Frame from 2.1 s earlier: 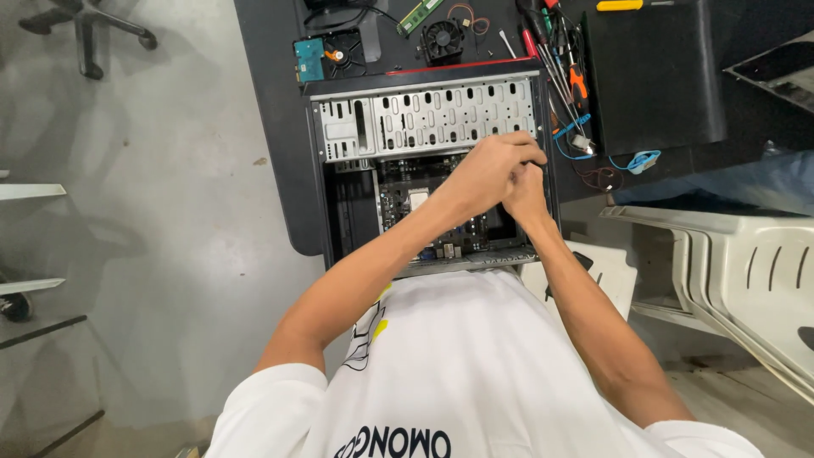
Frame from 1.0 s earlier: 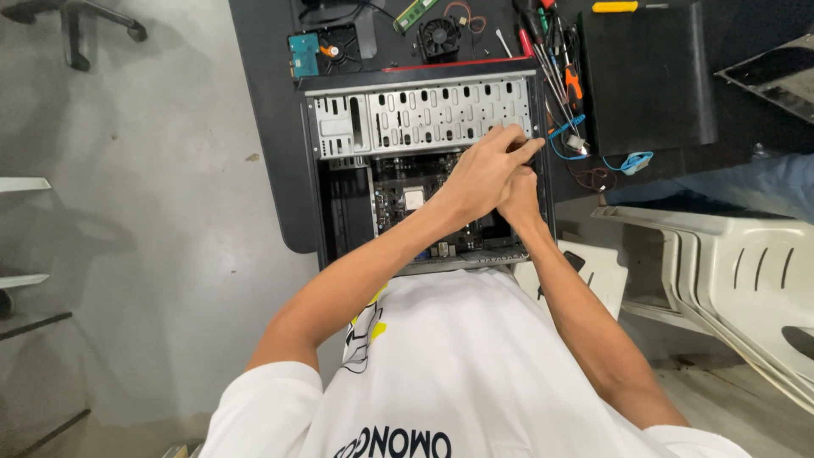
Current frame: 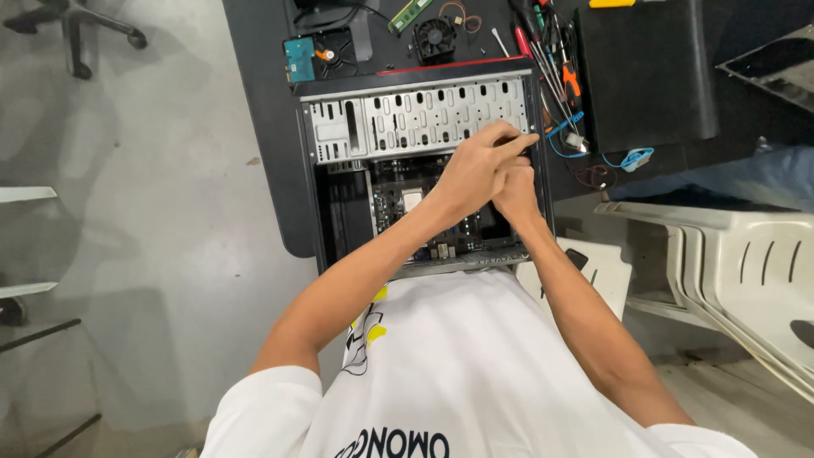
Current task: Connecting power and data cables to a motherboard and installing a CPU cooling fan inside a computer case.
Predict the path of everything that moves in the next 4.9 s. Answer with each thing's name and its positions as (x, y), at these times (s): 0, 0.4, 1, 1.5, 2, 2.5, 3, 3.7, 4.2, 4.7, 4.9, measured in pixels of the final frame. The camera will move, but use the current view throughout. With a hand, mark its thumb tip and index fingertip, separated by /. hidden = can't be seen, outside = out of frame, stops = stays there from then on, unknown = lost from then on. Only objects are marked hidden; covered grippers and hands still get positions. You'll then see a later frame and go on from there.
long orange and black screwdriver: hidden (528, 160) (666, 182) (680, 175) (757, 174) (582, 241) (608, 226) (594, 226) (631, 225) (658, 156) (573, 176)
small screw: hidden hidden hidden hidden hidden hidden hidden hidden (389, 22) (350, 125) (362, 178)
left hand: (512, 154)/(537, 137) (531, 160)/(568, 117) (424, 180)/(432, 169) (422, 182)/(429, 171) (363, 58)/(361, 71) (390, 52)/(389, 52) (381, 54)/(388, 56) (391, 29)/(386, 31) (383, 20)/(379, 16) (350, 130)/(344, 119) (357, 183)/(348, 168)
right hand: (475, 153)/(481, 155) (486, 155)/(491, 155) (603, 165)/(612, 167) (617, 153)/(627, 159) (734, 169)/(713, 187) (578, 244)/(567, 252) (602, 229)/(589, 237) (586, 232)/(575, 240) (622, 232)/(611, 236) (641, 138)/(625, 154) (561, 170)/(559, 174)

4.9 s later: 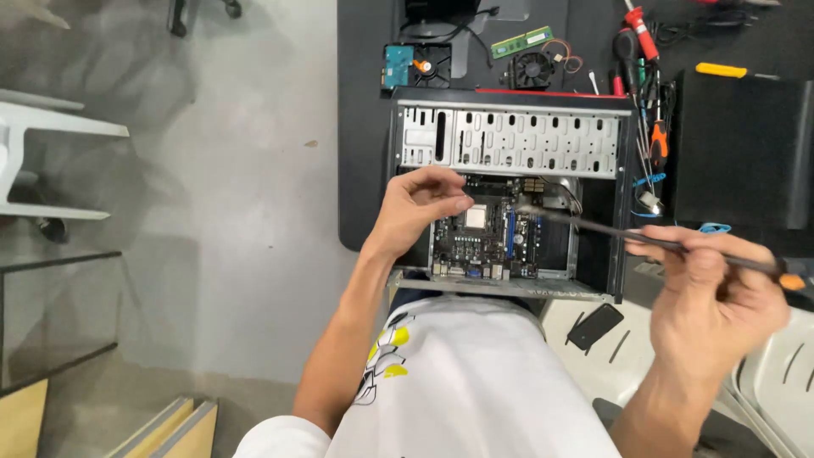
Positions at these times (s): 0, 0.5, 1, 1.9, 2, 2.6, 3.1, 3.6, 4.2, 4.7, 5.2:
long orange and black screwdriver: (712, 256) (742, 238) (742, 229) (625, 189) (614, 187) (572, 192) (492, 213) (467, 236) stops
small screw: (472, 201) (517, 227) (523, 222) (484, 231) (479, 233) (466, 236) hidden hidden hidden hidden hidden
left hand: (466, 205)/(460, 188) (507, 227)/(510, 220) (513, 224)/(518, 217) (474, 231)/(484, 224) (470, 234)/(479, 226) (463, 235)/(464, 229) (440, 251)/(442, 250) (437, 259)/(432, 250) (437, 254)/(435, 252) (441, 250)/(432, 242) (437, 252)/(433, 245)
right hand: (706, 249)/(689, 248) (727, 233)/(708, 228) (697, 225)/(688, 218) (550, 209)/(551, 205) (546, 208)/(545, 204) (513, 215)/(519, 209) (468, 232)/(470, 229) (454, 245)/(452, 242) stops

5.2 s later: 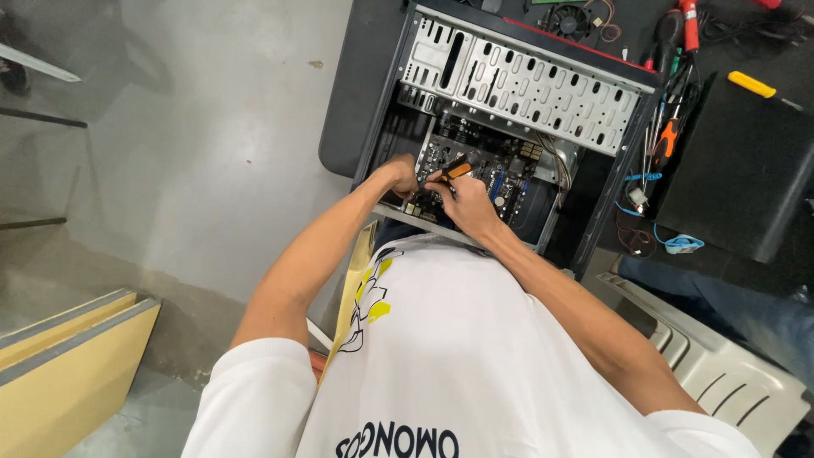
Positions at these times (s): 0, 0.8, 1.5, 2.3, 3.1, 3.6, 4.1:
long orange and black screwdriver: (446, 174) (443, 177) (432, 180) hidden (427, 187) (423, 190) hidden
left hand: (414, 195)/(412, 188) (414, 196)/(409, 189) (430, 196)/(426, 146) (434, 175)/(452, 174) (431, 203)/(454, 158) (418, 190)/(451, 171) (399, 179)/(444, 180)
right hand: (435, 182)/(429, 179) (434, 184)/(427, 181) (419, 188)/(413, 179) (413, 194)/(412, 185) (419, 180)/(408, 190) (417, 191)/(409, 192) (409, 195)/(411, 199)

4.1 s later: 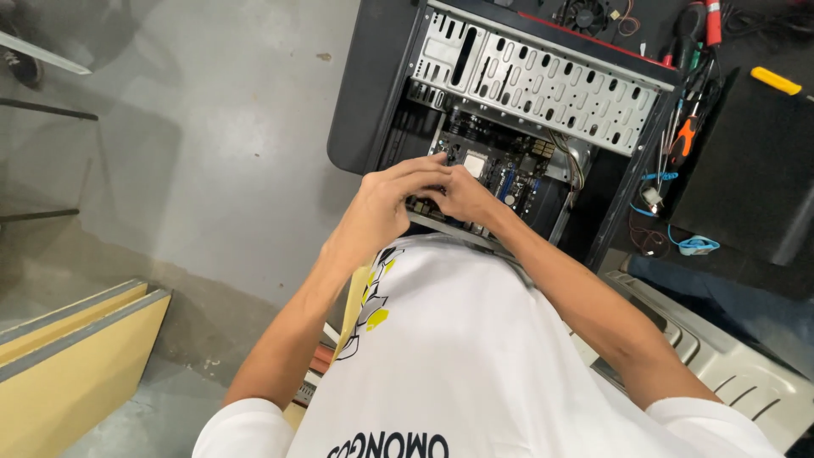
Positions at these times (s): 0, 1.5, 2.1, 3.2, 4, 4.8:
left hand: (408, 180)/(455, 182) (413, 191)/(446, 176) (423, 194)/(443, 181) (463, 224)/(480, 201) (459, 201)/(466, 125) (477, 182)/(464, 117)
right hand: (418, 193)/(419, 197) (425, 190)/(411, 192) (417, 193)/(413, 200) (408, 189)/(419, 194) (412, 192)/(422, 192) (451, 190)/(458, 191)

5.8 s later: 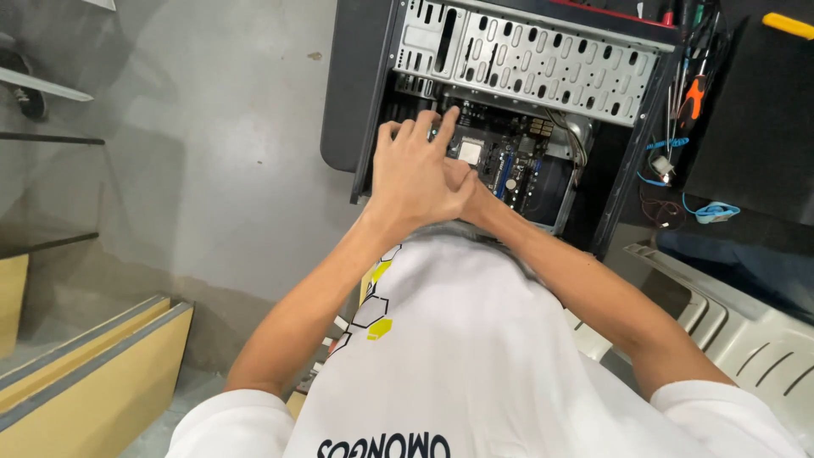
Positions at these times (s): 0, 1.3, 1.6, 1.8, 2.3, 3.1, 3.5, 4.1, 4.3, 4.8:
long orange and black screwdriver: hidden (598, 146) outside outside outside (650, 145) (663, 139) (661, 130) (660, 127) (658, 119)
left hand: (470, 177)/(456, 111) (413, 174)/(410, 168) (410, 187)/(409, 175) (419, 198)/(406, 189) (412, 195)/(413, 184) (415, 191)/(409, 184) (417, 186)/(411, 182) (429, 190)/(414, 182) (427, 173)/(415, 185) (415, 183)/(418, 184)
right hand: (465, 216)/(470, 216) (529, 160)/(552, 167) (760, 200)/(777, 213) outside (769, 207)/(791, 209) (625, 165)/(636, 160) (634, 161)/(648, 157) outside (569, 12)/outside outside

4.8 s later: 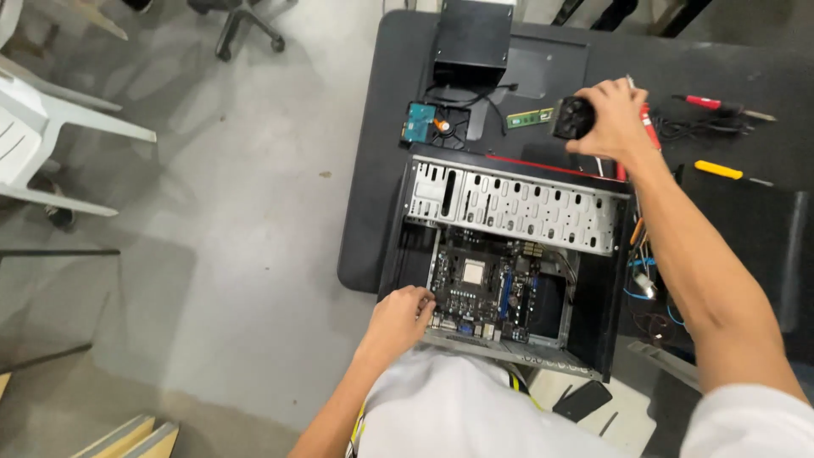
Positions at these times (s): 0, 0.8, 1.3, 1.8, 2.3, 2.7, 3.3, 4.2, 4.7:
black CPU cooling fan with heatsink: (576, 118) (512, 287) (478, 265) (472, 264) (471, 264) (471, 266) (474, 264) (473, 269) (477, 272)
left hand: (430, 303)/(432, 304) (482, 284)/(485, 278) (460, 257)/(461, 255) (452, 263)/(446, 247) (446, 261)/(445, 238) (447, 264)/(449, 255) (445, 260)/(452, 256) (453, 279)/(448, 245) (462, 290)/(469, 259)
right hand: (568, 150)/(576, 101) (513, 309)/(501, 264) (479, 299)/(477, 258) (475, 298)/(473, 257) (472, 297)/(473, 256) (474, 299)/(471, 257) (495, 284)/(502, 272) stops

